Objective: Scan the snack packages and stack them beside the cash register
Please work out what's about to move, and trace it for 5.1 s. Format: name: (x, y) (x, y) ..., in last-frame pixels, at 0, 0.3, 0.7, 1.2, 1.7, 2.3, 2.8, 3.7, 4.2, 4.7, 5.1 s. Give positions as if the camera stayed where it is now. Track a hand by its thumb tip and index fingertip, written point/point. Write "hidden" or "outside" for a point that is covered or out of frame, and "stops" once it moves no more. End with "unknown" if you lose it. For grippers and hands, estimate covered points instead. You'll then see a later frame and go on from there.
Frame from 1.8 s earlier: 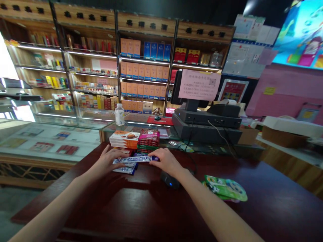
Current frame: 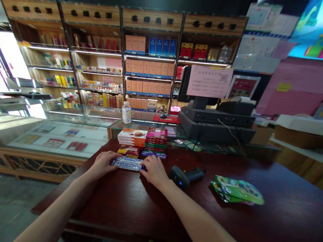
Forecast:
green snack pouch with brown cartoon face: (237, 188) (237, 188) (237, 188) (237, 188) (237, 188) (240, 187) (238, 182) (200, 150) (188, 149) (188, 147) (191, 147)
left hand: (117, 166)/(121, 157) (126, 158)/(130, 154) (147, 153)/(150, 151) (176, 155)/(178, 154) (208, 168)/(210, 165) (235, 197)/(230, 175) (230, 185)/(229, 170) (185, 154)/(187, 144) (174, 153)/(176, 140) (174, 148)/(173, 144) (174, 148)/(174, 137)
right hand: (141, 170)/(141, 166) (152, 162)/(150, 162) (176, 158)/(170, 159) (202, 159)/(195, 161) (226, 166)/(218, 167) (241, 174)/(233, 174) (237, 169)/(228, 167) (206, 161)/(207, 143) (194, 160)/(197, 142) (201, 148)/(194, 144) (200, 149)/(195, 149)

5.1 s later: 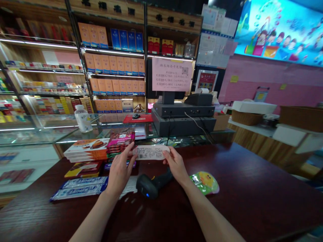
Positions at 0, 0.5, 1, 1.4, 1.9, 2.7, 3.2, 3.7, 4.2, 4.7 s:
green snack pouch with brown cartoon face: (152, 153) (149, 158) (149, 161) (144, 163) (137, 164) (132, 163) (132, 163) (130, 164) (131, 164) (134, 163)
black handheld barcode scanner: (152, 185) (152, 185) (152, 185) (152, 185) (152, 185) (152, 184) (157, 170) (154, 174) (158, 175) (161, 170)
left hand: (135, 157)/(133, 144) (140, 166)/(136, 145) (142, 171)/(142, 151) (138, 170)/(134, 151) (133, 168)/(129, 155) (131, 166)/(126, 155) (130, 166)/(125, 155) (130, 166)/(125, 150) (131, 166)/(126, 155) (131, 167)/(126, 157)
right hand: (164, 151)/(161, 151) (165, 152)/(165, 158) (165, 154)/(164, 160) (161, 156)/(158, 159) (170, 176)/(158, 164) (168, 187)/(153, 171) (171, 176)/(156, 156) (169, 178)/(154, 157) (172, 178)/(158, 161) (171, 175)/(160, 158)

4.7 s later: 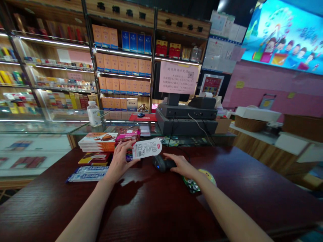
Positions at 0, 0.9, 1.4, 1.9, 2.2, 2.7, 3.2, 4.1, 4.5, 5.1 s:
green snack pouch with brown cartoon face: (147, 149) (153, 153) (153, 150) (144, 154) (140, 155) (134, 159) (131, 168) (130, 170) stops
left hand: (138, 158)/(134, 149) (143, 162)/(141, 146) (142, 156)/(142, 142) (130, 154)/(130, 153) (122, 158)/(124, 156) (116, 166)/(116, 162) (113, 175)/(113, 174) (111, 179)/(113, 176) (109, 179)/(112, 174) (121, 175)/(123, 164)
right hand: (173, 169)/(163, 154) (167, 150)/(163, 149) (170, 153)/(167, 150) (161, 159)/(160, 154) (153, 165)/(154, 156) (143, 167)/(145, 155) (139, 178)/(136, 168) (137, 181)/(135, 171) (136, 181)/(134, 170) (143, 176)/(140, 165)

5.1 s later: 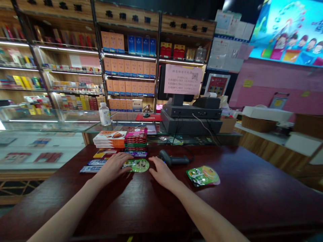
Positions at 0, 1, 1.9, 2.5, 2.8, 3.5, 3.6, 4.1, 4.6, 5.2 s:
green snack pouch with yellow duck: (203, 175) (203, 175) (207, 174) (206, 170) (199, 162) (175, 152) (172, 151) (161, 150) (155, 149) (155, 149)
left hand: (132, 168)/(133, 159) (178, 165)/(178, 156) (204, 190)/(203, 166) (201, 178)/(201, 159) (193, 170)/(195, 152) (167, 160)/(169, 144) (165, 159)/(166, 143) (152, 157)/(155, 143) (147, 157)/(149, 143) (146, 156)/(147, 142)
right hand: (151, 170)/(148, 160) (192, 161)/(184, 154) (213, 169)/(206, 163) (214, 177)/(209, 161) (207, 169)/(204, 153) (181, 159)/(180, 144) (178, 159)/(177, 143) (167, 156)/(166, 142) (162, 155)/(161, 142) (164, 155)/(163, 142)

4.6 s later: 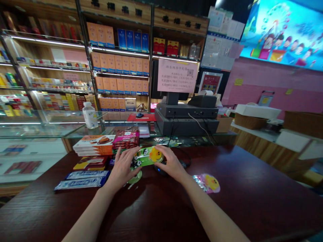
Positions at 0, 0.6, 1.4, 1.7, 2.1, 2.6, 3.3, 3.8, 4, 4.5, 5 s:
green snack pouch with yellow duck: (148, 157) (148, 156) (149, 156) (150, 156) (149, 159) (144, 156) (138, 153) stops
black handheld barcode scanner: (165, 167) (165, 167) (165, 167) (165, 167) (165, 167) (165, 167) (164, 165) (160, 169) (157, 172) (156, 176) (165, 166)
left hand: (138, 165)/(140, 150) (136, 165)/(137, 149) (140, 166)/(132, 146) (139, 163)/(135, 146) (138, 168)/(139, 149) (133, 165)/(134, 149) (131, 162)/(126, 145) (130, 164)/(128, 147) stops
right hand: (156, 163)/(154, 148) (158, 163)/(157, 148) (162, 156)/(159, 153) (162, 155)/(160, 154) (161, 156)/(158, 157) (168, 152)/(164, 147) (172, 172)/(163, 158) (168, 176)/(160, 157) (163, 180)/(156, 159) (163, 182)/(155, 161) (174, 172)/(165, 155)

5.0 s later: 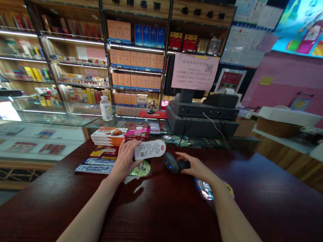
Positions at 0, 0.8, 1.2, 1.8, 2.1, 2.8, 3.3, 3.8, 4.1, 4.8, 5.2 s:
green snack pouch with yellow duck: (150, 149) (154, 151) (160, 156) (161, 151) (156, 148) (138, 152) (134, 162) (133, 166) stops
left hand: (141, 158)/(141, 142) (145, 160)/(144, 144) (151, 164)/(151, 148) (147, 156)/(146, 143) (143, 153)/(140, 139) (121, 151)/(124, 147) (115, 163)/(119, 161) (116, 166)/(119, 166) (116, 167)/(120, 166) (121, 171)/(125, 167) (124, 170)/(128, 163)
right hand: (183, 171)/(175, 153) (183, 154)/(178, 147) (175, 155)/(170, 151) (175, 152)/(173, 148) (172, 153)/(170, 146) (155, 158)/(153, 155) (147, 173)/(146, 164) (146, 179)/(144, 166) (147, 180)/(145, 166) (147, 180)/(144, 166) (150, 176)/(147, 161)

